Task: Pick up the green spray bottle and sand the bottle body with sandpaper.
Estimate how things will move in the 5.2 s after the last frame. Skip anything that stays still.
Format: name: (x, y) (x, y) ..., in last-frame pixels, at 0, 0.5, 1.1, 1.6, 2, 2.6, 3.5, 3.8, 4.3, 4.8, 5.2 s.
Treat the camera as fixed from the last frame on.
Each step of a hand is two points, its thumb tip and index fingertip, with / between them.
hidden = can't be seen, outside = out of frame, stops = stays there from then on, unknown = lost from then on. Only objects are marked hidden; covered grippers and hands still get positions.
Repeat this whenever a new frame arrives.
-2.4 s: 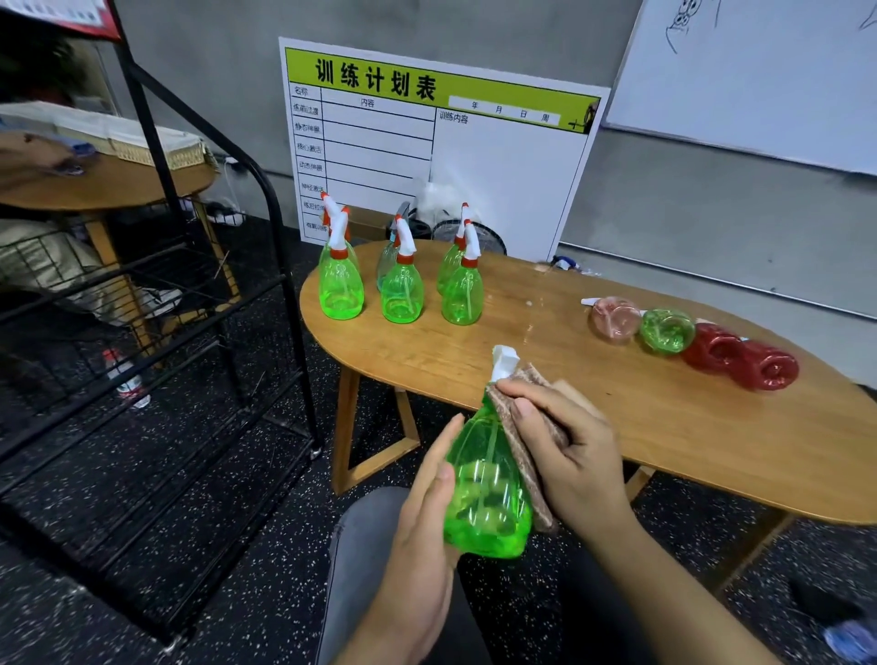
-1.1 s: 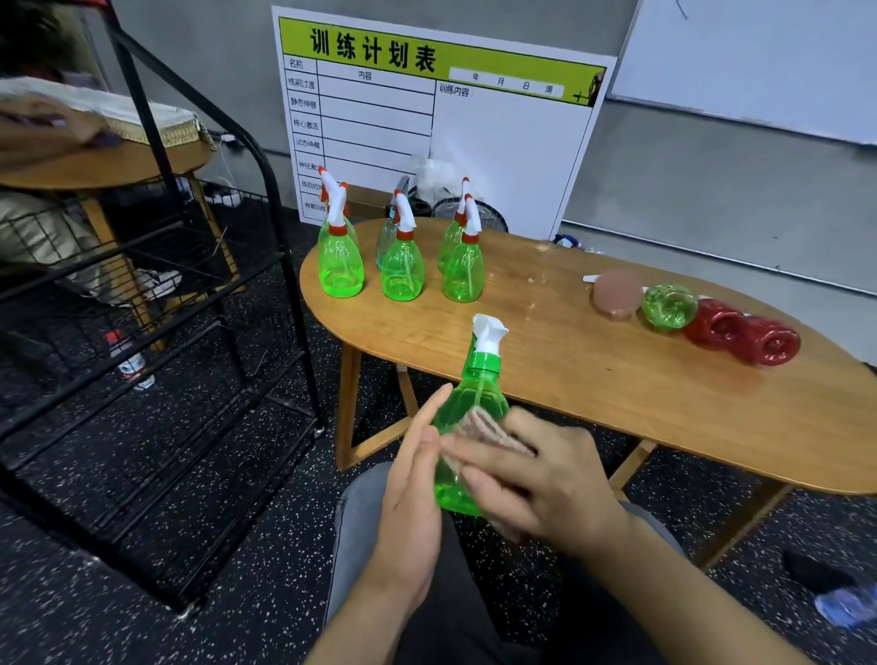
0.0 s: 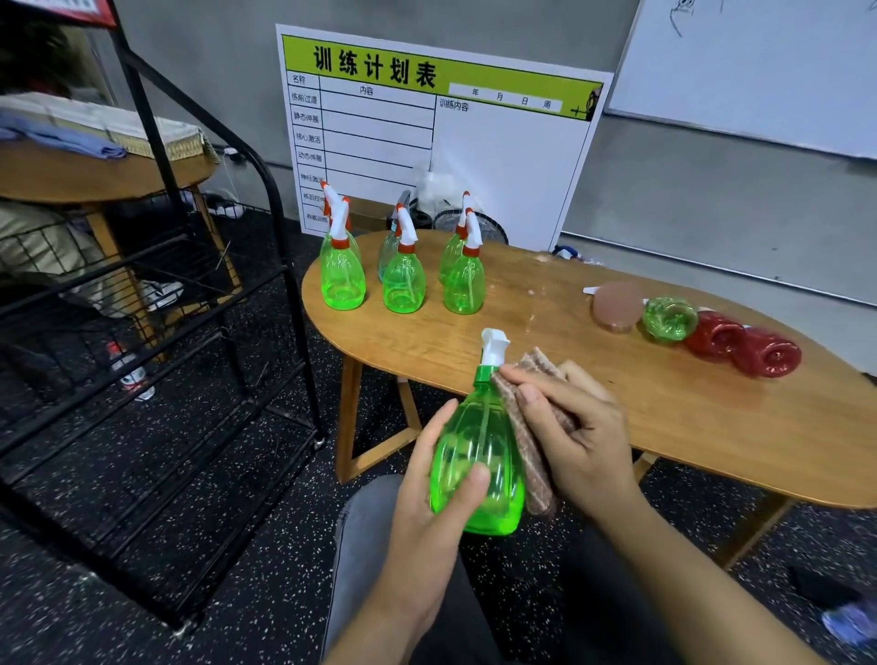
green spray bottle with green trigger: (478, 450) (470, 451) (470, 450) (466, 449) (472, 436) (470, 444) (465, 449) (459, 448) (475, 450) (475, 433) (464, 440)
folded brown sanding cloth: (530, 432) (501, 451) (505, 444) (500, 446) (480, 479) (516, 431) (498, 452) (492, 452) (515, 426) (489, 460) (509, 425)
left hand: (503, 466)/(466, 404) (450, 445)/(458, 402) (446, 442)/(460, 404) (442, 444)/(457, 404) (432, 444)/(456, 406) (503, 479)/(453, 402) (449, 437)/(456, 402) (439, 438)/(451, 399) (447, 440)/(461, 404) (441, 433)/(456, 400) (491, 461)/(452, 400)
right hand: (528, 387)/(513, 361) (493, 425)/(472, 399) (496, 406)/(478, 379) (487, 423)/(465, 394) (457, 498)/(434, 469) (515, 391)/(496, 363) (485, 435)/(462, 403) (483, 430)/(462, 398) (504, 390)/(487, 364) (464, 480)/(442, 456) (505, 386)/(486, 362)

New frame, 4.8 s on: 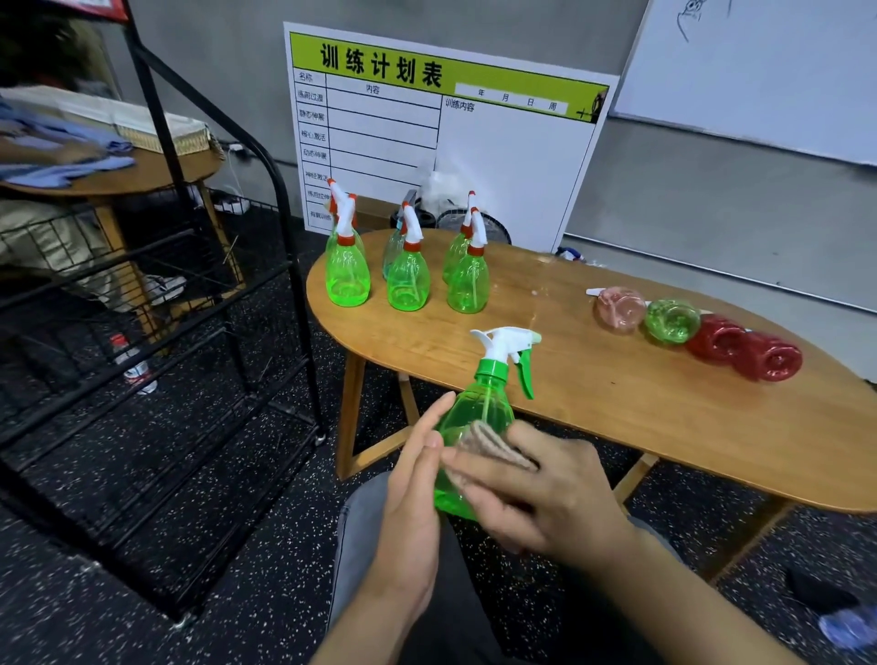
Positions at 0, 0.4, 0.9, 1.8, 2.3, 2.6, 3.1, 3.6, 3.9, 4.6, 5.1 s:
green spray bottle with green trigger: (480, 428) (468, 434) (477, 439) (465, 427) (462, 442) (467, 428) (463, 431) (467, 439) (469, 431) (464, 432) (458, 440)
folded brown sanding cloth: (493, 454) (513, 421) (510, 428) (481, 461) (495, 436) (476, 485) (522, 464) (504, 440) (481, 488) (469, 503) (490, 452)
left hand: (446, 427)/(461, 396) (495, 455)/(457, 395) (456, 443)/(462, 393) (430, 438)/(447, 393) (441, 433)/(452, 393) (434, 434)/(449, 393) (475, 439)/(446, 389) (452, 431)/(451, 387) (439, 439)/(454, 396) (430, 425)/(452, 389) (444, 435)/(452, 392)
right hand: (468, 473)/(446, 449) (510, 382)/(491, 358) (509, 391)/(485, 364) (457, 479)/(430, 452) (484, 406)/(461, 379) (457, 506)/(433, 480) (536, 421)/(510, 396) (505, 404)/(487, 369) (463, 508)/(434, 482) (457, 518)/(430, 496) (478, 446)/(455, 414)

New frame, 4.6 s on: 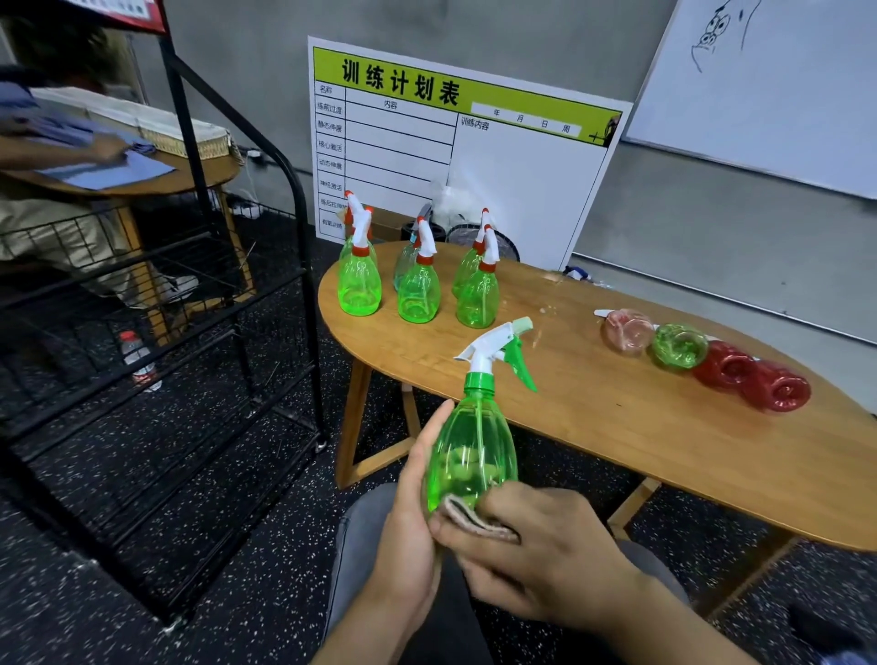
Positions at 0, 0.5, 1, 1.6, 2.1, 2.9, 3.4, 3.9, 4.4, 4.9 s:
green spray bottle with green trigger: (474, 448) (467, 456) (474, 450) (475, 461) (490, 464) (475, 461) (479, 455) (497, 461) (485, 454) (480, 452)
folded brown sanding cloth: (477, 521) (500, 471) (525, 494) (514, 471) (525, 460) (514, 466) (540, 489) (546, 462) (482, 538) (499, 474)
left hand: (441, 440)/(463, 405) (454, 450)/(463, 408) (492, 463)/(462, 404) (460, 456)/(470, 412) (470, 463)/(478, 417) (450, 442)/(470, 412) (502, 464)/(467, 410) (474, 466)/(481, 413) (453, 457)/(470, 412) (453, 457)/(469, 416)
right hand: (465, 535)/(438, 512) (489, 464)/(467, 430) (537, 453)/(524, 424) (506, 454)/(487, 418) (524, 422)/(505, 392) (507, 449)/(481, 417) (551, 456)/(535, 422) (550, 436)/(533, 401) (473, 553)/(447, 530) (483, 478)/(462, 450)

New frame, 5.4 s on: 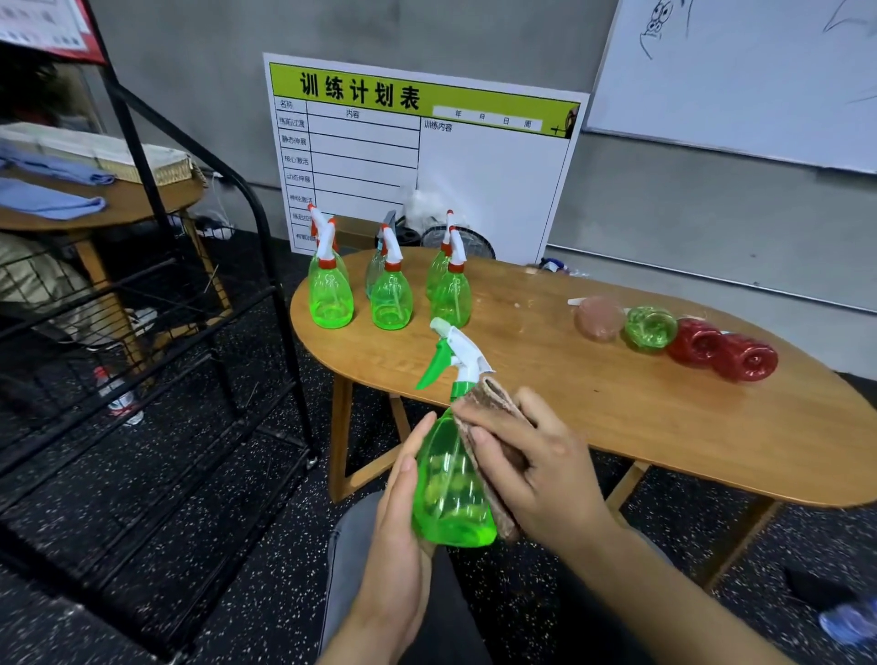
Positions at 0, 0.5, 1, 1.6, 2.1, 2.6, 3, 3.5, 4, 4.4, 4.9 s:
green spray bottle with green trigger: (454, 463) (459, 458) (463, 470) (470, 470) (470, 469) (470, 474) (472, 470) (464, 469) (478, 476) stops
folded brown sanding cloth: (488, 446) (499, 476) (511, 473) (513, 405) (517, 391) (488, 393) (497, 366) (506, 392) (526, 353) (511, 394) (515, 387)
left hand: (428, 451)/(444, 415) (457, 453)/(447, 419) (495, 487)/(451, 427) (500, 511)/(457, 431) (497, 516)/(456, 433) (500, 520)/(459, 437) (504, 523)/(465, 436) (495, 516)/(457, 434) (511, 531)/(468, 440) (503, 525)/(461, 437) (506, 522)/(461, 434)
right hand: (479, 424)/(459, 400) (490, 485)/(467, 457) (501, 454)/(488, 419) (492, 402)/(479, 376) (496, 386)/(483, 359) (461, 395)/(449, 371) (475, 370)/(465, 344) (483, 397)/(469, 372) (513, 324)/(506, 297) (481, 353)/(476, 337) (487, 349)/(482, 329)

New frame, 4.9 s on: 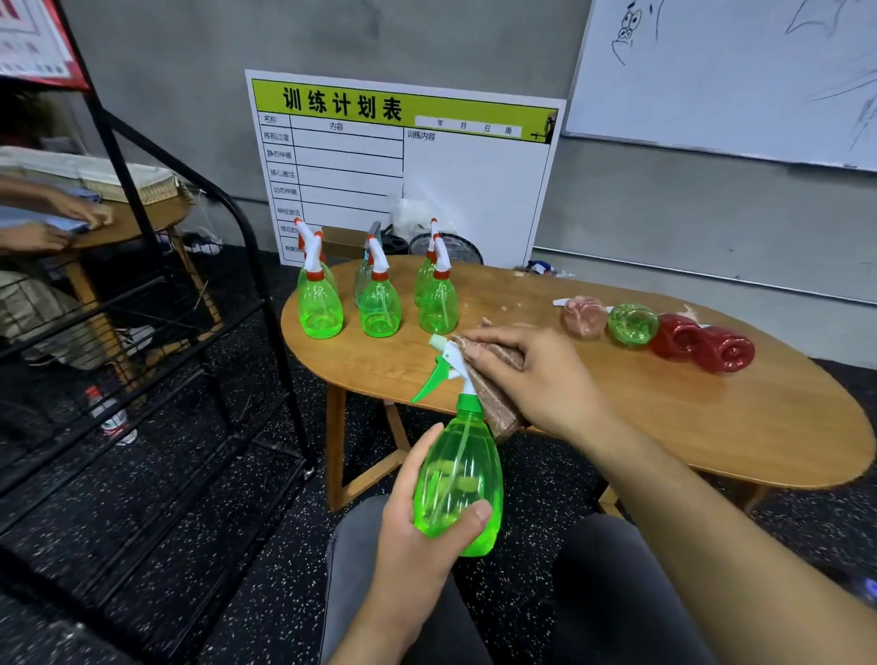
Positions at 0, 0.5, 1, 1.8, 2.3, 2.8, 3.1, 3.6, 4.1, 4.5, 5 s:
green spray bottle with green trigger: (462, 472) (460, 471) (447, 464) (448, 457) (453, 462) (454, 459) (446, 462) (453, 466) (446, 465) stops
folded brown sanding cloth: (496, 387) (473, 351) (476, 380) (499, 494) (500, 493) (503, 493) (498, 494) (491, 379) (475, 395) (490, 386) (474, 394)
left hand: (492, 516)/(448, 434) (487, 515)/(449, 438) (478, 506)/(436, 429) (467, 485)/(433, 426) (454, 481)/(433, 426) (453, 471)/(437, 427) (499, 507)/(434, 435) (481, 515)/(439, 437) (477, 509)/(432, 433) (477, 507)/(432, 431) (476, 503)/(425, 429)
right hand: (468, 352)/(463, 333) (448, 349)/(443, 318) (460, 359)/(453, 329) (499, 460)/(490, 434) (503, 463)/(495, 435) (503, 463)/(494, 435) (493, 466)/(486, 437) (472, 373)/(470, 347) (448, 402)/(438, 374) (466, 379)/(464, 349) (449, 400)/(446, 372)

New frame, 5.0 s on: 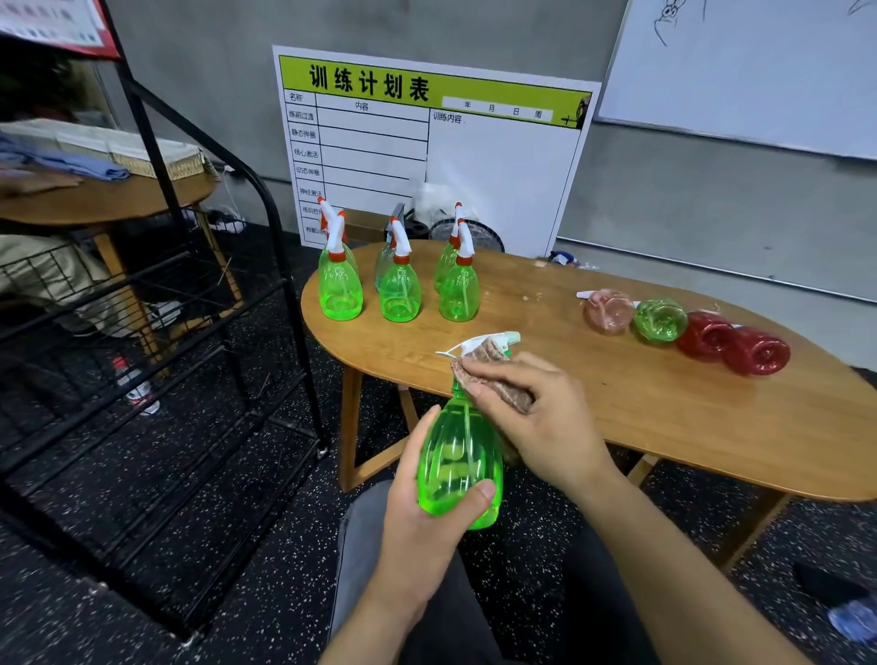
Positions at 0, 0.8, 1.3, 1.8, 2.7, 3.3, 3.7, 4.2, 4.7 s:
green spray bottle with green trigger: (460, 451) (457, 446) (455, 445) (462, 451) (591, 312) (714, 191) (691, 162) (679, 158) (602, 217)
folded brown sanding cloth: (497, 383) (533, 394) (546, 404) (545, 358) (650, 314) (851, 181) (845, 216) (764, 208) (671, 252)
left hand: (494, 494)/(445, 415) (486, 488)/(444, 412) (489, 489)/(443, 411) (495, 496)/(450, 416) (619, 379)/(590, 245) (748, 261)/(738, 100) (716, 226)/(693, 61) (688, 222)/(679, 69) (628, 269)/(605, 150)
right hand: (472, 388)/(470, 359) (517, 405)/(509, 378) (528, 410)/(522, 383) (525, 359)/(522, 332) (636, 255)/(623, 238) (830, 149)/(829, 104) (797, 214)/(786, 163) (723, 223)/(707, 175) (640, 253)/(629, 216)

